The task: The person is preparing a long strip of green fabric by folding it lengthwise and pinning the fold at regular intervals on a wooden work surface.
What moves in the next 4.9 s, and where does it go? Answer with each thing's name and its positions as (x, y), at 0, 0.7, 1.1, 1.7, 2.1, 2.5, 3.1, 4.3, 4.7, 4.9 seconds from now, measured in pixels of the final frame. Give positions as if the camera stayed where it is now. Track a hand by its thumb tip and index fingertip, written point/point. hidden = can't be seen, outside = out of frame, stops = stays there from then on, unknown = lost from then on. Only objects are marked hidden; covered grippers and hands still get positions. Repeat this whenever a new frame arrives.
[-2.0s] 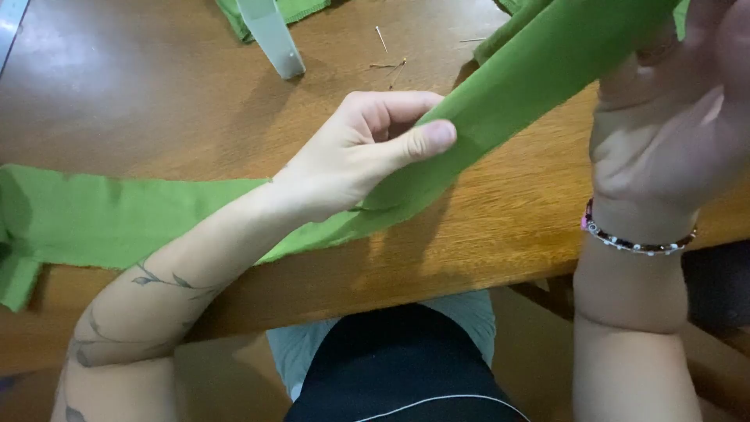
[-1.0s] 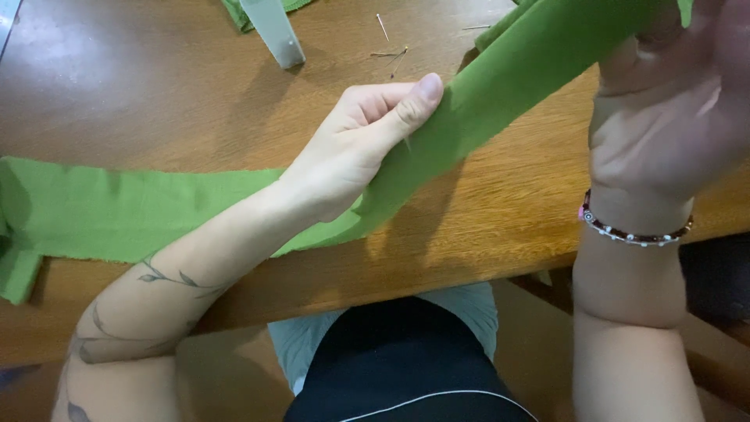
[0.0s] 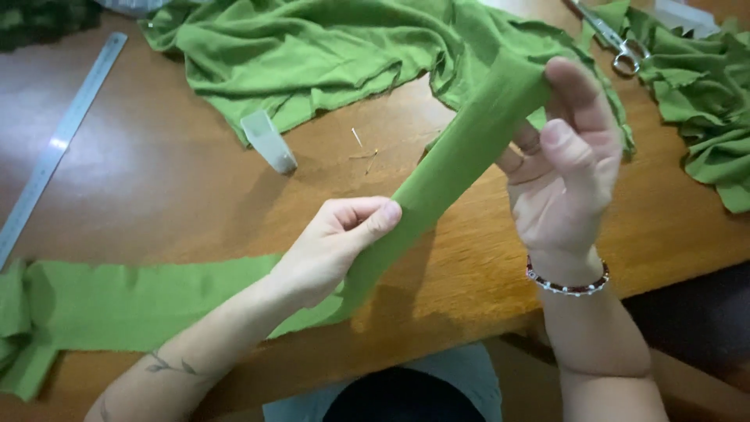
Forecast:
long green fabric strip: (375, 260) (378, 265) (377, 277) (383, 316) (360, 288) (356, 279) (364, 233) (367, 282) (366, 280) (383, 238)
sewing pin with pale head: (428, 133) (428, 133) (428, 133) hidden hidden hidden (390, 246) (400, 252) hidden hidden
left hand: (396, 209)/(408, 240) (410, 227)/(424, 230) (419, 240)/(397, 257) (419, 293)/(424, 288) (387, 253)/(399, 258) (380, 249)/(392, 244) (380, 251)/(392, 230) (383, 248)/(400, 256) (381, 254)/(396, 247) (383, 254)/(392, 251)
right hand: (546, 123)/(552, 65) (547, 125)/(549, 63) (535, 133)/(540, 80) (421, 149)/(426, 141) (445, 138)/(446, 144) (451, 97)/(447, 98) (402, 248)/(401, 248) (406, 257)/(443, 251) stops

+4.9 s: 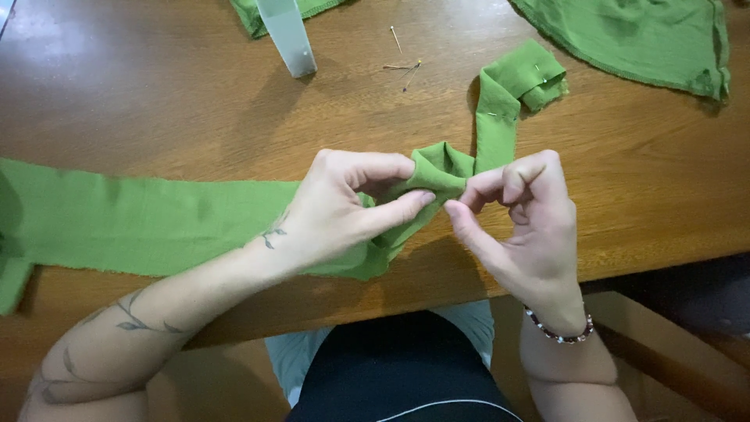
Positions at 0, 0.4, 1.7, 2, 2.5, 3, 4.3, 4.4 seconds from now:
long green fabric strip: (431, 178) (429, 174) (467, 184) (472, 148) (430, 177) (397, 200) (431, 209) (431, 211)
sewing pin with pale head: hidden hidden hidden hidden hidden (537, 162) (562, 167) (562, 167)
left hand: (431, 199)/(442, 195) (431, 192)/(399, 208) (454, 225)/(428, 220) (401, 196)/(401, 182) (299, 271)/(301, 225) (283, 264)/(272, 241) (284, 233)/(280, 229) (303, 257)/(286, 233)
right hand: (450, 205)/(511, 202) (447, 201)/(504, 199) (466, 229)/(553, 66) (630, 76)/outside outside (535, 172)/(576, 123) (554, 172)/(584, 141) (556, 171)/(585, 142)

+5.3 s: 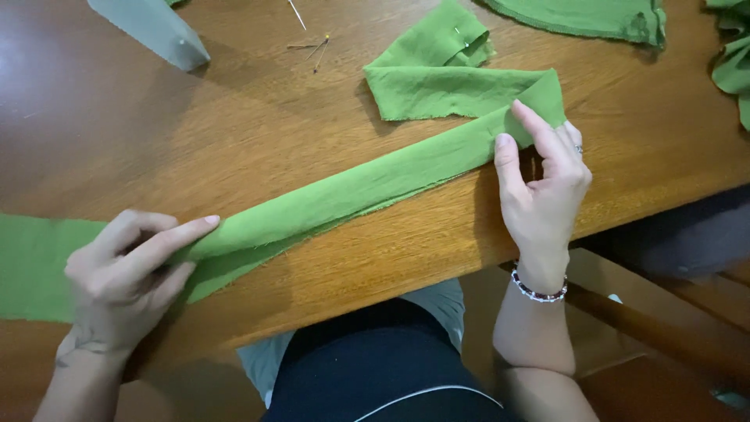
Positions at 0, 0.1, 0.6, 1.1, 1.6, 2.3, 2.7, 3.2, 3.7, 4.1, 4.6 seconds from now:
long green fabric strip: (352, 193) (350, 195) (348, 195) (347, 197) (349, 198) (410, 171) (311, 209) (308, 216) (336, 202) stops
sewing pin with yellow head: (319, 47) (319, 47) (319, 47) (319, 47) (319, 47) hidden hidden (342, 40) (390, 132) (422, 192) (416, 186)
left hand: (185, 236)/(205, 220) (193, 234)/(210, 222) (192, 243)/(205, 228) (203, 236)/(220, 231) (260, 294)/(220, 234) (382, 226)/(362, 236) (338, 177)/(335, 175) (382, 178)/(404, 183) (395, 186)/(413, 159) (399, 179)/(402, 167) (396, 185)/(405, 169)
right hand: (504, 134)/(514, 105) (505, 134)/(515, 105) (505, 133)/(515, 104) (505, 133)/(515, 104) (499, 133)/(521, 102) (352, 66)/(345, 43) (323, 59)/(338, 32) (366, 50)/(364, 46) (444, 206)/(444, 208) (425, 206)/(427, 213) (421, 195)/(420, 203)

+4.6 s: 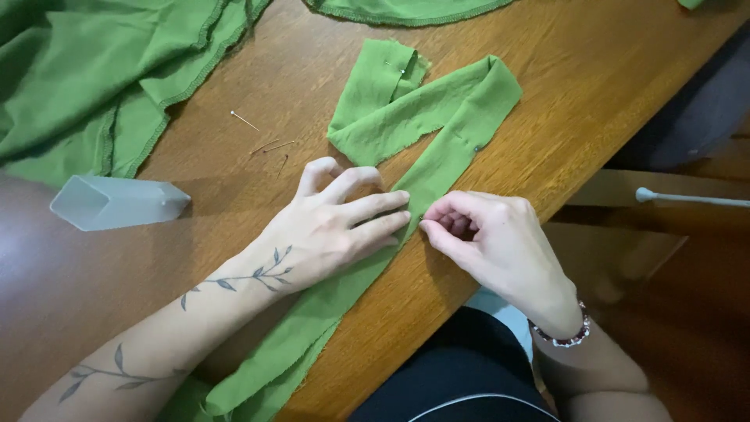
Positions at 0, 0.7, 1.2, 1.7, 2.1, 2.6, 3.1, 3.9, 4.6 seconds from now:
long green fabric strip: (357, 279) (360, 274) (359, 276) (358, 278) (358, 278) (357, 283) (331, 315) (351, 270) (355, 269)
sewing pin with yellow head: (418, 222) (422, 221) (419, 219) (417, 216) (418, 221) (408, 213) hidden hidden (392, 234)
sewing pin with dark head: (282, 163) (282, 163) (282, 163) (282, 163) (282, 163) (282, 163) (282, 163) (295, 193) (334, 243)
left hand: (401, 232)/(403, 216) (399, 231)/(402, 216) (401, 231)/(405, 217) (402, 236)/(406, 216) (401, 246)/(404, 203) (401, 248)/(398, 214) (407, 271)/(407, 222) (318, 301)/(339, 287) (328, 297)/(333, 277)
right hand: (427, 226)/(430, 234) (431, 229)/(433, 232) (428, 225)/(434, 229) (424, 224)/(424, 231) (425, 224)/(430, 227) (410, 215)/(424, 205) (388, 187)/(390, 185) (323, 183)/(322, 186) (395, 283)/(398, 284)

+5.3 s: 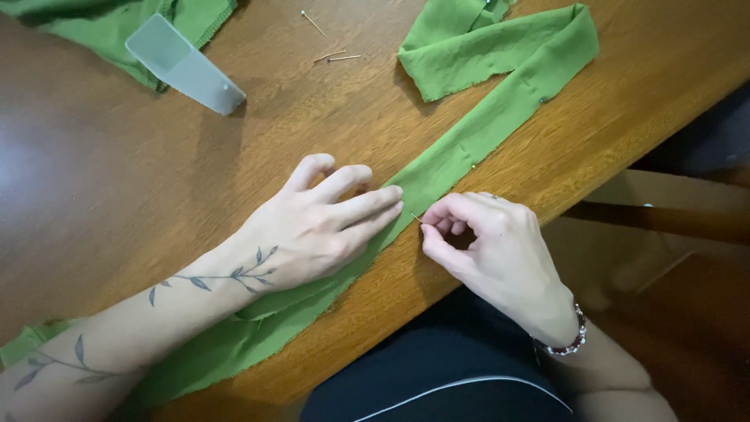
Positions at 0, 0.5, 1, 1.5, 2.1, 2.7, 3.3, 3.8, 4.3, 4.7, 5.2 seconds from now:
long green fabric strip: (416, 190) (417, 189) (420, 188) (417, 185) (411, 179) (419, 185) (420, 195) (411, 191) (414, 173) (439, 172) (386, 197)
sewing pin with dark head: (416, 218) (414, 218) (414, 217) (409, 213) (402, 207) (522, 116) stops
left hand: (377, 214)/(395, 204) (377, 219)/(393, 208) (382, 222)/(397, 207) (390, 221)/(397, 205) (382, 240)/(398, 206) (386, 245)/(378, 226) (310, 307)/(294, 246) (156, 348)/(118, 354) unknown
right hand: (428, 228)/(432, 234) (422, 225)/(425, 228) (419, 222)/(423, 227) (416, 219)/(419, 221) (410, 213)/(412, 215) (445, 184)/(452, 184) (489, 248)/(481, 143) (530, 208)/(533, 109) (538, 176)/(547, 93) (462, 199)/(465, 188) (407, 190)/(408, 166)

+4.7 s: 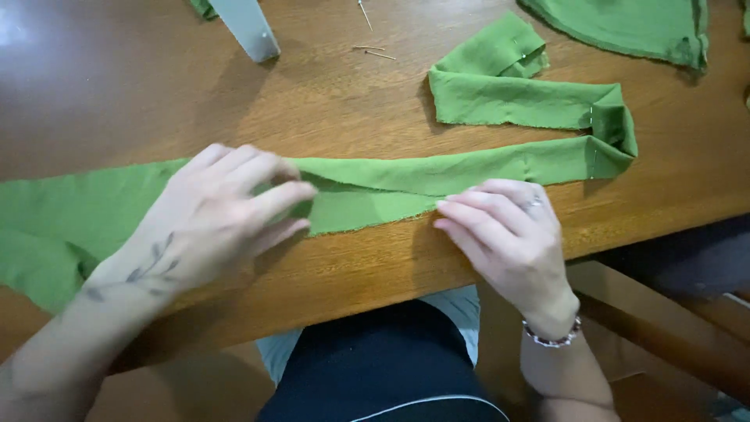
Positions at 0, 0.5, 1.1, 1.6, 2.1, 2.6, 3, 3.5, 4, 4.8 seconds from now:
long green fabric strip: (428, 182) (372, 185) (389, 195) (377, 200) (389, 197) (402, 194) (397, 192) (381, 194) (367, 199) (363, 206)
left hand: (305, 221)/(304, 193) (295, 169)/(283, 164) (269, 219)/(283, 213) (277, 232)/(283, 240) (290, 234)/(287, 237) (288, 230)/(279, 236) (280, 217)/(271, 228) (273, 213)/(264, 222) (272, 216)/(264, 230) (335, 264)/(325, 211)
right hand: (439, 215)/(445, 204) (394, 187)/(402, 164) (443, 179)/(437, 190) (443, 186)/(431, 195) (494, 195)/(471, 181) (501, 191)/(495, 148) (478, 211)/(492, 150) (418, 278)/(425, 163) (417, 274)/(431, 161) (377, 295)/(380, 170)

